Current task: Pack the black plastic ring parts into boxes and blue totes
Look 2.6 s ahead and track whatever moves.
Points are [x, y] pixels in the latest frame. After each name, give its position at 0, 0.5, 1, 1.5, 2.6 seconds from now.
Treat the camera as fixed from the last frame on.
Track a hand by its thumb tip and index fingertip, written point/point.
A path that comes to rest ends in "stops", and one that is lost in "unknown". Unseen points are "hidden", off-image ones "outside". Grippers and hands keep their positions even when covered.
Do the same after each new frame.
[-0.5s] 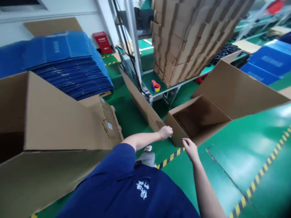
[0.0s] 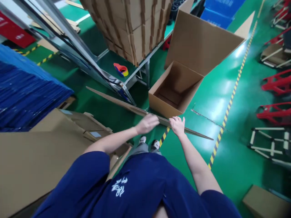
cardboard carton with printed measurements: [148, 113] [139, 114] [141, 113] [147, 126] [170, 145]
left hand: [154, 125]/[158, 122] [131, 111]/[129, 111] [129, 103]/[128, 99] [120, 109]/[110, 108] [148, 135]/[152, 122]
right hand: [169, 121]/[169, 119] [175, 127]/[174, 131] [167, 131]/[170, 132] [182, 145]/[185, 145] [178, 148]/[188, 145]

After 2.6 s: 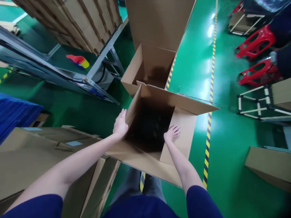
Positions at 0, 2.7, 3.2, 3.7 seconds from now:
red and blue tape dispenser: [79, 61] [72, 63] [113, 88] [132, 110]
right hand: [166, 133]/[176, 126] [74, 65]/[80, 62] [110, 95]/[118, 95] [131, 111]/[137, 114]

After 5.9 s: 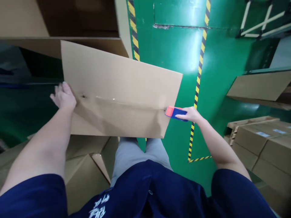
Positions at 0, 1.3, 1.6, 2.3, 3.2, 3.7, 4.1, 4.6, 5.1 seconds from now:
cardboard carton with printed measurements: [121, 97] [128, 98] [126, 98] [141, 93] [126, 96] [132, 91] [133, 87] [138, 90] [157, 102]
red and blue tape dispenser: [176, 113] [174, 108] [185, 110] [189, 99] [178, 99] [178, 125] [172, 130] [179, 135] [160, 140]
left hand: [62, 82]/[51, 80] [167, 116]/[165, 114] [170, 113]/[168, 114] [197, 84]/[189, 88] [171, 44]/[167, 34] [175, 41]/[168, 48] [177, 38]/[169, 41] [162, 123]/[162, 111] [158, 127]/[155, 127]
right hand: [175, 116]/[181, 117] [174, 110]/[177, 109] [184, 112]/[183, 114] [190, 101]/[185, 103] [178, 98]/[175, 106] [178, 127]/[175, 130] [172, 132]/[171, 135] [179, 139]/[175, 138] [160, 146]/[159, 144]

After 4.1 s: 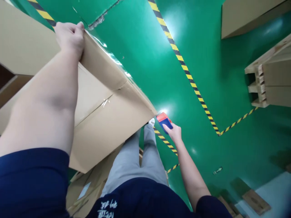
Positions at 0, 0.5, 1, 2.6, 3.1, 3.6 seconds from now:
cardboard carton with printed measurements: [95, 106] [78, 114] [105, 114] hidden [102, 124] [102, 124]
red and blue tape dispenser: [164, 122] [170, 127] [146, 145] [151, 166] hidden hidden
left hand: [80, 22]/[83, 33] [142, 125]/[137, 112] [129, 137]/[129, 136] unknown
right hand: [164, 125]/[167, 129] [170, 132]/[169, 132] [147, 153]/[150, 149] [150, 172]/[155, 169] unknown

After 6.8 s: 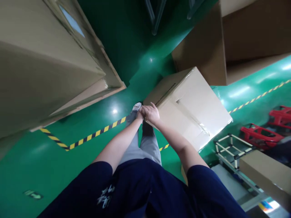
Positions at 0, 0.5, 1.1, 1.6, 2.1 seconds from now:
cardboard carton with printed measurements: [189, 112] [188, 110] [196, 125] [198, 119] [195, 122]
left hand: [143, 108]/[147, 109] [192, 93]/[193, 90] [222, 117]/[219, 112] [222, 112]/[221, 109] [219, 111]/[218, 109]
right hand: [145, 113]/[141, 107] [182, 140]/[179, 140] [191, 146]/[186, 143] [190, 140]/[185, 136] [206, 134]/[198, 125]

